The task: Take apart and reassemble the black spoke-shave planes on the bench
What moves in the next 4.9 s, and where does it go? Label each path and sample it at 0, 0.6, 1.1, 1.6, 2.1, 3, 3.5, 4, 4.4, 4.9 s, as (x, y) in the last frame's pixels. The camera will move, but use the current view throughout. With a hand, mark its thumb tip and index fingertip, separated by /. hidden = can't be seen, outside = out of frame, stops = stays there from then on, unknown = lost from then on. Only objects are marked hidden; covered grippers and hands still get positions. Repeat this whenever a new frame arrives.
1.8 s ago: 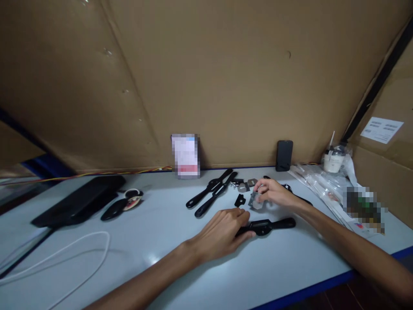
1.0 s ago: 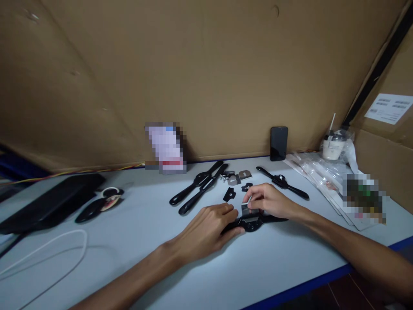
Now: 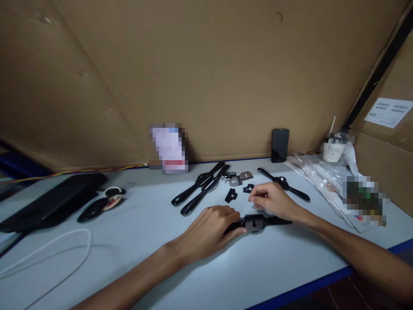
slotted steel blade: (255, 225) (256, 224) (248, 220) (253, 214) (253, 214) (252, 214) (252, 214) (253, 214) (253, 218) (254, 223)
black cap iron: (231, 195) (232, 196) (253, 224) (255, 222) (255, 222) (255, 224) (254, 223) stops
small silver thumbscrew: hidden hidden hidden hidden hidden (256, 184) (258, 205) (261, 207) hidden hidden
left hand: (248, 227)/(232, 231) (248, 228)/(233, 231) (248, 227)/(232, 232) (248, 227)/(232, 232) (247, 228)/(232, 232) (245, 227)/(231, 232) (245, 227)/(231, 232) (244, 228)/(233, 228) (244, 228)/(248, 210) (244, 227)/(249, 217)
right hand: (252, 198)/(250, 203) (239, 194)/(232, 195) (256, 217)/(254, 218) (258, 186)/(255, 185) (226, 180)/(229, 179) (255, 184)/(255, 187) (256, 206)/(259, 204) (264, 208)/(260, 212) (259, 230)/(251, 210) (258, 230)/(250, 216)

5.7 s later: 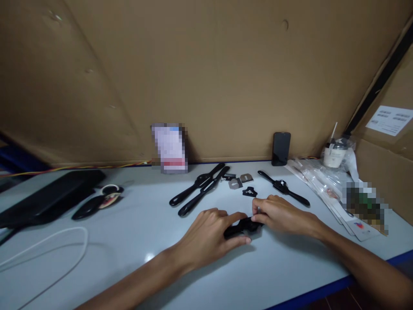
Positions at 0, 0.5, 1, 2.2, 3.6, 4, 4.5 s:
small silver thumbscrew: hidden (263, 206) (251, 218) hidden hidden hidden hidden
left hand: (250, 239)/(246, 218) (250, 235)/(245, 219) (247, 234)/(241, 224) stops
right hand: (253, 218)/(254, 220) (263, 207)/(256, 207) (252, 219)/(246, 222) (251, 222)/(247, 230) (252, 226)/(251, 232) stops

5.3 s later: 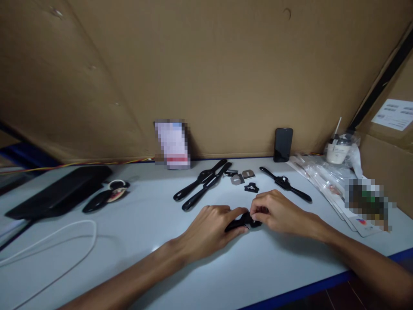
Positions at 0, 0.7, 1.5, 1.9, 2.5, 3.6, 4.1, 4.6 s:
right hand: (256, 216)/(252, 223) (257, 217)/(254, 224) (262, 221)/(250, 221) (253, 221)/(251, 227) (259, 219)/(248, 223) (256, 225)/(256, 227) stops

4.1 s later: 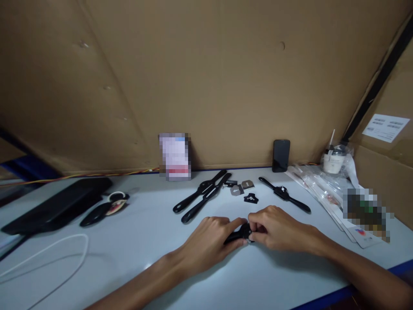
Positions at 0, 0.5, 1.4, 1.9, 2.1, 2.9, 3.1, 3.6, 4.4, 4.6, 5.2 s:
left hand: (246, 240)/(242, 228) (246, 239)/(241, 229) (245, 239)/(241, 229) (247, 237)/(243, 228) (247, 237)/(244, 226) (244, 237)/(245, 223) (245, 238)/(246, 223) (247, 235)/(243, 220) (249, 233)/(245, 221) stops
right hand: (253, 237)/(254, 239) (253, 236)/(249, 234) (256, 239)/(253, 237) (252, 225)/(250, 229) (251, 232)/(259, 244) (253, 244)/(252, 222) (255, 244)/(256, 227) (255, 238)/(251, 218) (251, 230)/(253, 231) (251, 228)/(248, 226) (257, 238)/(249, 217)

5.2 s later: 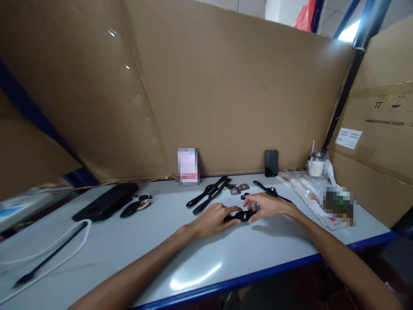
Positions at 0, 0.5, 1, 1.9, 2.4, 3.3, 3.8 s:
right hand: (249, 224)/(243, 210) (246, 223)/(240, 212) (242, 216)/(244, 218) (253, 222)/(254, 215) (253, 219)/(255, 218) (248, 208)/(252, 209) (244, 215)/(247, 219)

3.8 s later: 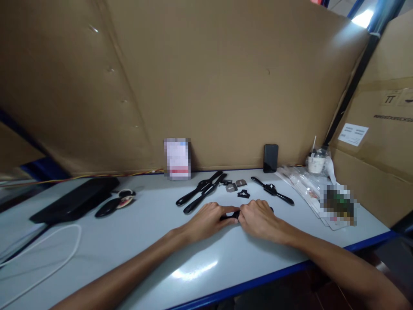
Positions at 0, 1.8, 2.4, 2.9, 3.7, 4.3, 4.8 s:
black spokeshave body: (239, 214) (278, 202) stops
black spokeshave body: (207, 191) (207, 191) (207, 191) (207, 191) (220, 198) (206, 185) (206, 188)
left hand: (238, 219)/(240, 213) (218, 191)/(218, 184) (223, 192)/(225, 186) (218, 191)/(220, 178) (218, 197)/(221, 193) (210, 179)/(210, 183) (206, 185)/(211, 182)

